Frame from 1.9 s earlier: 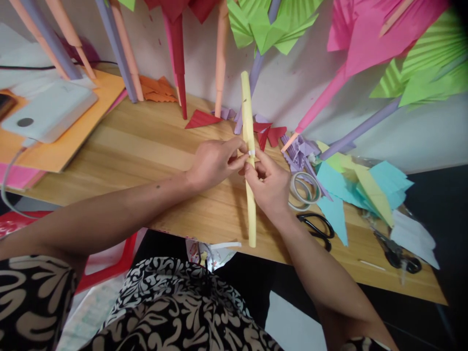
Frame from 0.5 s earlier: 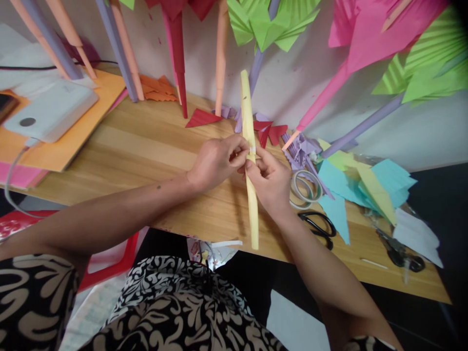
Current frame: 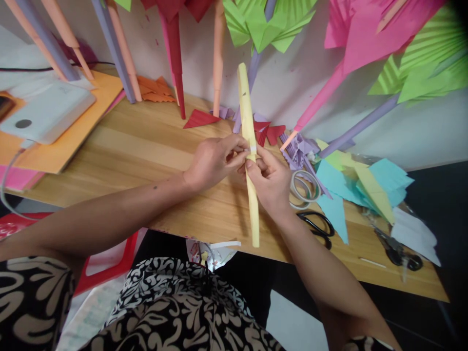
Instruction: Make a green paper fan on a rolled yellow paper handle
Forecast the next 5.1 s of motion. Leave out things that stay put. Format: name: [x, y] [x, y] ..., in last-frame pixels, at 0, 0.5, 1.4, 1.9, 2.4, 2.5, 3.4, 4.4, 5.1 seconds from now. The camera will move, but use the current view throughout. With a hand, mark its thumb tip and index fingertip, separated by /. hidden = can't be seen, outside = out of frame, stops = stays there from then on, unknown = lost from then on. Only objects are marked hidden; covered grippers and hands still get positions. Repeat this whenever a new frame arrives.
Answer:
rolled yellow paper handle: [250, 156] [247, 158] [254, 163] [251, 157] [257, 160] [259, 160] [273, 139] [306, 147] [278, 140]
white tape backing strip: [253, 149] [249, 151] [249, 150] [248, 150] [246, 146] [246, 146] hidden outside hidden
left hand: [245, 154]/[246, 153] [239, 156]/[239, 158] [248, 148]/[240, 153] [254, 150]/[242, 153] [243, 148]/[238, 151] [241, 148]/[238, 151] [249, 152]/[247, 162] [250, 197]/[253, 189] [232, 167]/[234, 175]
right hand: [245, 161]/[244, 142] [242, 164]/[241, 145] [247, 155]/[244, 142] [245, 160]/[244, 141] [252, 153]/[250, 138] [254, 152]/[251, 138] [260, 157]/[258, 143] [397, 337]/[376, 334] [376, 218]/[392, 205]

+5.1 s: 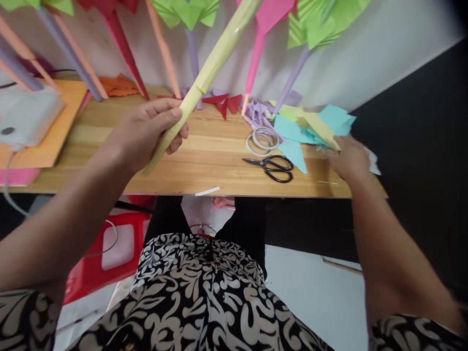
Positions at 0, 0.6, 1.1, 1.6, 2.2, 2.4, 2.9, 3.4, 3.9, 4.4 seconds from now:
rolled yellow paper handle: [203, 83] [191, 89] [171, 137] [170, 129] [178, 145] [178, 153] [171, 170] [166, 179] [162, 176] [171, 175]
yellow paper sheet: [322, 130] [260, 118] [200, 153] [200, 153] [201, 158] stops
left hand: [182, 112]/[185, 119] [155, 130]/[154, 140] [148, 145]/[156, 142] [154, 129]/[159, 127] [158, 144]/[166, 144] [156, 155]/[166, 153] [156, 173]/[164, 172] [146, 183]/[153, 181] [154, 177]/[160, 167] [161, 176]/[170, 170]
right hand: [324, 149]/[333, 137] [295, 139]/[281, 131] [259, 155]/[242, 150] [241, 164]/[228, 162] [222, 180]/[215, 174] [225, 182]/[217, 176] [245, 176]/[239, 157] [240, 179]/[239, 163] [235, 178]/[237, 164] [239, 176]/[238, 167]

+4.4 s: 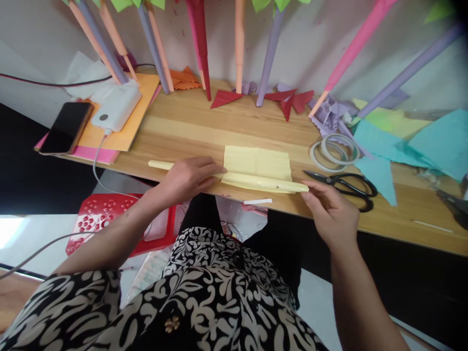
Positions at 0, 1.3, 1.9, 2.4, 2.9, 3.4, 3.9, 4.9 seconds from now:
left hand: [216, 177]/[224, 172] [214, 178]/[222, 173] [215, 178]/[223, 172] [215, 178]/[222, 174] [216, 180]/[221, 176] [217, 183]/[222, 181] [217, 179]/[223, 179] [218, 166]/[221, 162]
right hand: [302, 193]/[301, 182] [319, 193]/[313, 167] [317, 193]/[300, 172] [315, 191]/[297, 174] [313, 192]/[297, 175] [314, 190]/[296, 175] [290, 197]/[292, 177] [283, 188]/[285, 184]

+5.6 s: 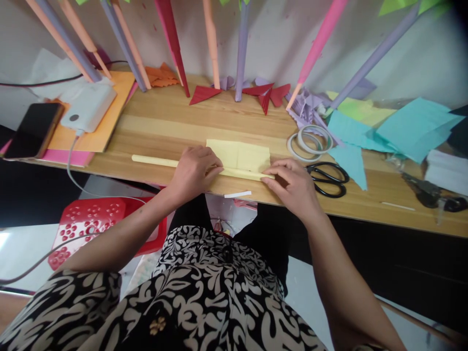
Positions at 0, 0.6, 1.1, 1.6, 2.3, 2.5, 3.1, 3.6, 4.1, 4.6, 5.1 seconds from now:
rolled yellow paper handle: [200, 168] [198, 166] [196, 166] [196, 165] [195, 164] [195, 164] [195, 162] [195, 158] [195, 158] [195, 158] [197, 170]
yellow paper sheet: [238, 159] [237, 159] [235, 158] [233, 156] [231, 154] [232, 154] [231, 152] [231, 150] [233, 152] [235, 157] [231, 174]
left hand: [221, 165]/[218, 169] [208, 162]/[211, 168] [207, 168]/[211, 167] [208, 165]/[210, 163] [208, 161]/[209, 163] [208, 158]/[208, 161] [210, 158]/[207, 159] [207, 150]/[206, 154] [212, 156]/[206, 159] [214, 158]/[214, 157] [211, 177]/[219, 171]
right hand: [264, 177]/[264, 175] [265, 177]/[268, 177] [266, 179]/[261, 178] [265, 169]/[264, 169] [264, 158]/[260, 160] [262, 155]/[259, 156] [258, 158]/[256, 155] [258, 148]/[260, 148] [254, 150]/[254, 146] [255, 161]/[256, 158] [245, 170]/[241, 170]

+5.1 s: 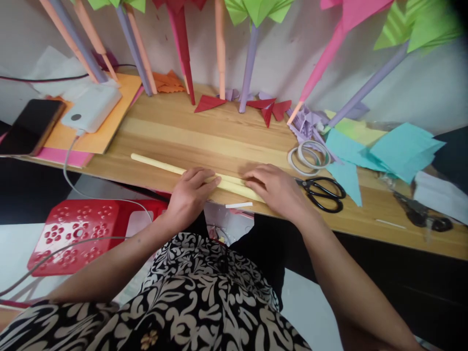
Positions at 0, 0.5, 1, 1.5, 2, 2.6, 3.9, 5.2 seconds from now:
rolled yellow paper handle: [199, 178] [190, 175] [189, 178] [190, 179] [190, 180] [197, 180] [197, 181] [198, 184]
yellow paper sheet: [233, 184] [223, 184] [222, 183] [226, 188] [227, 189] [238, 187] [242, 186] [235, 185]
white double-sided tape roll: [314, 155] [314, 155] [314, 155] [314, 155] [314, 155] [314, 155] [314, 155] [277, 209]
small white paper strip: [239, 205] [239, 205] [239, 205] [239, 205] [239, 205] [239, 205] [226, 224] hidden
left hand: [213, 186]/[221, 180] [217, 188]/[223, 182] [218, 187]/[221, 188] [219, 186]/[223, 187] [221, 185]/[220, 191] [220, 186]/[223, 186] [220, 186]/[226, 183] [263, 207]/[274, 205]
right hand: [247, 181]/[243, 181] [224, 176]/[226, 181] [227, 174]/[229, 181] [217, 169]/[219, 176] [217, 167]/[218, 175] [258, 184]/[254, 180] [236, 234]/[232, 229] [288, 210]/[280, 173]

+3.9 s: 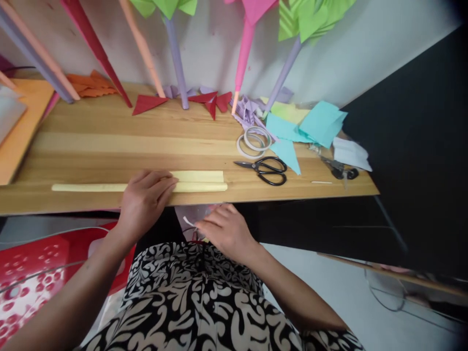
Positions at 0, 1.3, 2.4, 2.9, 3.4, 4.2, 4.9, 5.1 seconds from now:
white double-sided tape roll: [257, 138] [232, 195] [235, 181] [242, 179] [249, 177] [258, 174] [254, 176] [252, 177]
left hand: [173, 186]/[180, 182] [206, 196]/[216, 192] [208, 199]/[210, 195] [215, 199]/[215, 201] [186, 174]/[184, 183] [153, 166]/[148, 171] [149, 172]/[148, 177] [151, 171]/[150, 176]
right hand: [199, 228]/[197, 225] [230, 193]/[218, 161] [225, 203]/[219, 178] [226, 202]/[212, 177] [244, 188]/[222, 180] [259, 166]/[231, 171] [252, 170]/[227, 173] [251, 171]/[226, 174]

